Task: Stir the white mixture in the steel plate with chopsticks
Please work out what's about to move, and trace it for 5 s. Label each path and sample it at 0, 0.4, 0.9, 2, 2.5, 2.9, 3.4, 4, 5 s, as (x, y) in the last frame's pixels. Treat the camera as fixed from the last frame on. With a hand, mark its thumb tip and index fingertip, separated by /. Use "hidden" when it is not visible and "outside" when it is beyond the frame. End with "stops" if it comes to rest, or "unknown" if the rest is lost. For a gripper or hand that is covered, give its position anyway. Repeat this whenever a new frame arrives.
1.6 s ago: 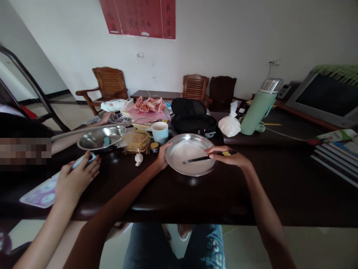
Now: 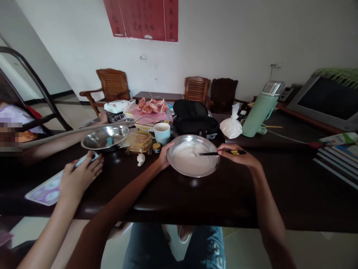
black chopsticks with gold bands: (220, 153) (219, 159) (214, 154) (217, 157) (212, 153) (213, 153) (217, 152) (214, 157) (224, 153)

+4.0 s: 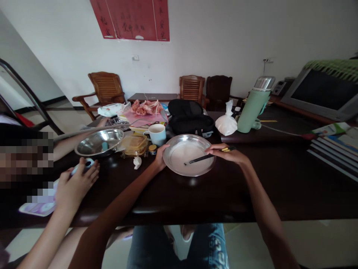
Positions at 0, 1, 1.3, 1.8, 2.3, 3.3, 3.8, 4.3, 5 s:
black chopsticks with gold bands: (210, 155) (220, 151) (220, 149) (211, 153) (216, 154) (208, 156) (220, 149) (208, 155) (207, 153)
right hand: (208, 152)/(206, 156) (211, 149)/(214, 156) (211, 149)/(212, 154) (211, 150)/(209, 152) (212, 151)/(212, 155) (210, 155)/(208, 156) (212, 149)/(211, 153) (210, 152)/(207, 153) (209, 151)/(206, 152)

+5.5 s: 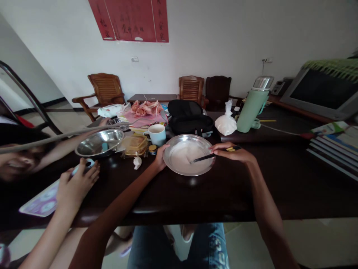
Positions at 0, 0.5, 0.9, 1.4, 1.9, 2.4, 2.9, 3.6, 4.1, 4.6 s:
black chopsticks with gold bands: (215, 155) (213, 149) (219, 154) (213, 149) (211, 159) (220, 150) (208, 157) (214, 152) (212, 157) (221, 149)
right hand: (208, 153)/(205, 154) (207, 150)/(205, 153) (211, 153)/(208, 154) (210, 151)/(208, 153) (210, 156)/(208, 158) (211, 152)/(210, 155) (211, 155)/(208, 155) (212, 152)/(210, 155) (209, 154)/(208, 157) (211, 150)/(213, 156)

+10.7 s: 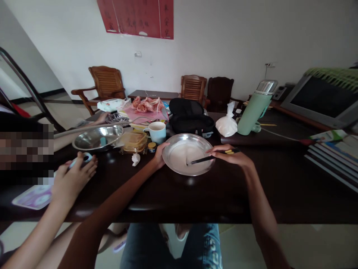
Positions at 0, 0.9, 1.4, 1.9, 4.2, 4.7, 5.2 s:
black chopsticks with gold bands: (213, 157) (220, 152) (207, 154) (213, 157) (205, 151) (224, 152) (204, 151)

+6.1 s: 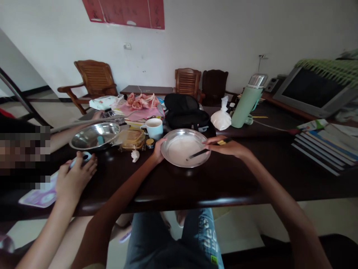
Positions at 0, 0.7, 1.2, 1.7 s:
black chopsticks with gold bands: (208, 149) (201, 144) (210, 152) (207, 144)

